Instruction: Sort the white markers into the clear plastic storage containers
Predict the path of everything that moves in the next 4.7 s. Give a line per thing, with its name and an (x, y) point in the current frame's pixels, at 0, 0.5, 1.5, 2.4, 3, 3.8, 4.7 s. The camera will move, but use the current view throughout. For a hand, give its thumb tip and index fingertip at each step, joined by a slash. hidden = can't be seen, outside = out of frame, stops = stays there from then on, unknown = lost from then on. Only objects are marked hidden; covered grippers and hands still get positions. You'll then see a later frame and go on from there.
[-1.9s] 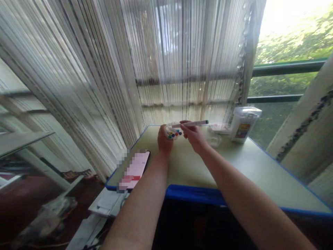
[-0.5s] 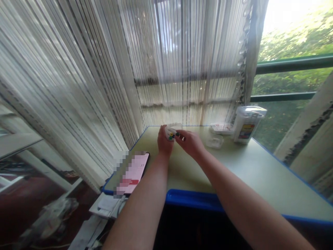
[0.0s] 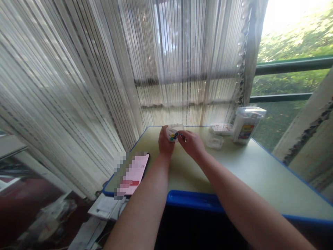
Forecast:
white marker with red tip: hidden hidden hidden hidden (185, 142) (197, 132) (189, 135)
left hand: (174, 135)/(170, 128) (176, 135)/(172, 128) (176, 135)/(171, 128) (167, 136)/(159, 127) (173, 135)/(165, 127) (173, 135)/(168, 128) (177, 137)/(175, 128)
right hand: (179, 136)/(177, 134) (177, 137)/(178, 134) (178, 138)/(175, 132) (172, 147)/(168, 144) (186, 153)/(183, 154) (205, 137)/(212, 135) (190, 137)/(187, 132)

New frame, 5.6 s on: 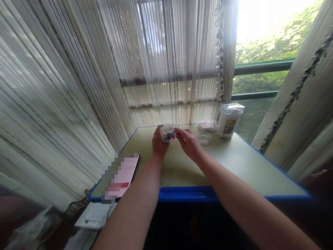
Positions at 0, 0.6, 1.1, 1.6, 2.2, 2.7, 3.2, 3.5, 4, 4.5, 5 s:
right hand: (177, 135)/(172, 130) (178, 134)/(175, 131) (179, 134)/(175, 132) (177, 143)/(177, 133) (178, 137)/(177, 135) (178, 138)/(177, 137) (176, 137)/(174, 135) (176, 137)/(174, 136) (178, 135)/(176, 134) (178, 135)/(176, 133) (174, 138)/(172, 136)

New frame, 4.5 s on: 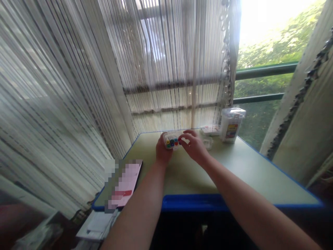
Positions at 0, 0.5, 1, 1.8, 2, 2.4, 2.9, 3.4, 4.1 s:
clear plastic marker container: (172, 140) (174, 141) (174, 142) (173, 141) (171, 139) (159, 136) (155, 137) stops
white marker with black tip: hidden hidden hidden hidden hidden hidden hidden (163, 146) (169, 135)
left hand: (174, 143)/(169, 135) (176, 143)/(171, 136) (177, 145)/(171, 136) (175, 144)/(170, 136) (171, 142)/(166, 134) (161, 139)/(154, 132) (157, 140)/(150, 134) stops
right hand: (180, 141)/(178, 139) (177, 144)/(175, 142) (174, 145)/(173, 143) (173, 148)/(171, 145) (178, 143)/(178, 140) (180, 150)/(175, 146) (164, 150)/(158, 146) (167, 150)/(163, 149) (170, 136)/(168, 134)

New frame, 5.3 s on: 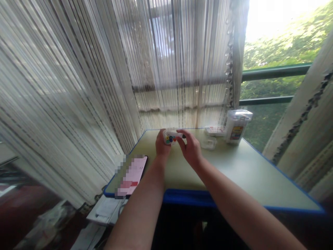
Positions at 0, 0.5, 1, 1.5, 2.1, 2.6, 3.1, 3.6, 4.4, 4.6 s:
clear plastic marker container: (170, 136) (170, 137) (173, 137) (173, 138) (172, 138) (173, 138) (174, 138) (180, 139) stops
clear plastic lid with handle: (209, 144) (209, 144) (209, 144) (209, 144) (209, 144) (209, 144) (209, 144) (207, 142) (203, 139) (201, 138)
left hand: (171, 139)/(167, 132) (173, 139)/(169, 132) (174, 139)/(171, 132) (175, 139)/(172, 133) (175, 138)/(172, 133) (176, 138)/(173, 134) (176, 139)/(174, 134) stops
right hand: (178, 138)/(177, 132) (175, 139)/(173, 136) (177, 138)/(176, 135) (178, 139)/(177, 136) (179, 138)/(176, 136) (179, 138)/(176, 137) (180, 138)/(178, 136) (201, 146)/(202, 142) unknown

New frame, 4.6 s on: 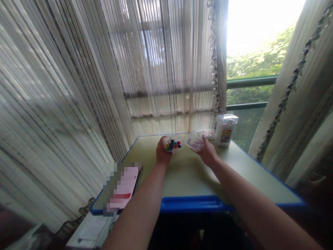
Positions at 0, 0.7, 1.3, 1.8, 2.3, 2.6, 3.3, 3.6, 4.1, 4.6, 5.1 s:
clear plastic lid with handle: (195, 142) (197, 137) (198, 136) (196, 135) (192, 134) (189, 139) (192, 139) (194, 139) (197, 140) (198, 140) (199, 141)
left hand: (171, 147)/(168, 139) (172, 146)/(169, 139) (173, 148)/(167, 139) (175, 146)/(168, 139) (174, 147)/(172, 137) (173, 147)/(173, 137) (172, 147)/(172, 136) (172, 147)/(174, 136) (175, 147)/(179, 137) (177, 147)/(182, 139) (180, 148)/(186, 141)
right hand: (201, 136)/(198, 136) (199, 135)/(197, 138) (195, 139)/(192, 137) (200, 133)/(195, 136) (195, 135)/(193, 137) (192, 140)/(190, 139) (195, 140)/(190, 138) (196, 139)/(193, 137) (197, 139)/(197, 136) stops

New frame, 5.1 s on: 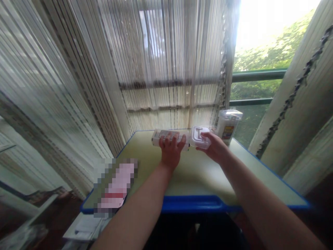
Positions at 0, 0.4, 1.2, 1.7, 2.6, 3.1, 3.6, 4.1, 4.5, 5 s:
clear plastic marker container: (171, 140) (170, 140) (175, 141) (179, 142) (182, 136) (182, 136) (183, 142) (178, 141) (175, 141) (175, 141)
clear plastic lid with handle: (201, 138) (198, 137) (201, 139) (199, 131) (202, 125) (203, 124) (191, 125) (191, 129) (190, 128) (188, 129)
left hand: (179, 145)/(185, 137) (178, 145)/(184, 136) (184, 145)/(191, 136) (184, 145)/(185, 134) (192, 143)/(176, 132) (189, 142)/(174, 129) (194, 146)/(176, 129) (193, 146)/(178, 128) (191, 144)/(177, 128) (190, 143)/(175, 129)
right hand: (201, 135)/(200, 131) (199, 134)/(197, 132) (199, 136)/(196, 133) (193, 129)/(193, 126) (197, 124)/(195, 122) (200, 123)/(198, 121) (188, 126)/(187, 119) (188, 132)/(185, 122) (184, 132)/(183, 122) (182, 133)/(180, 123)

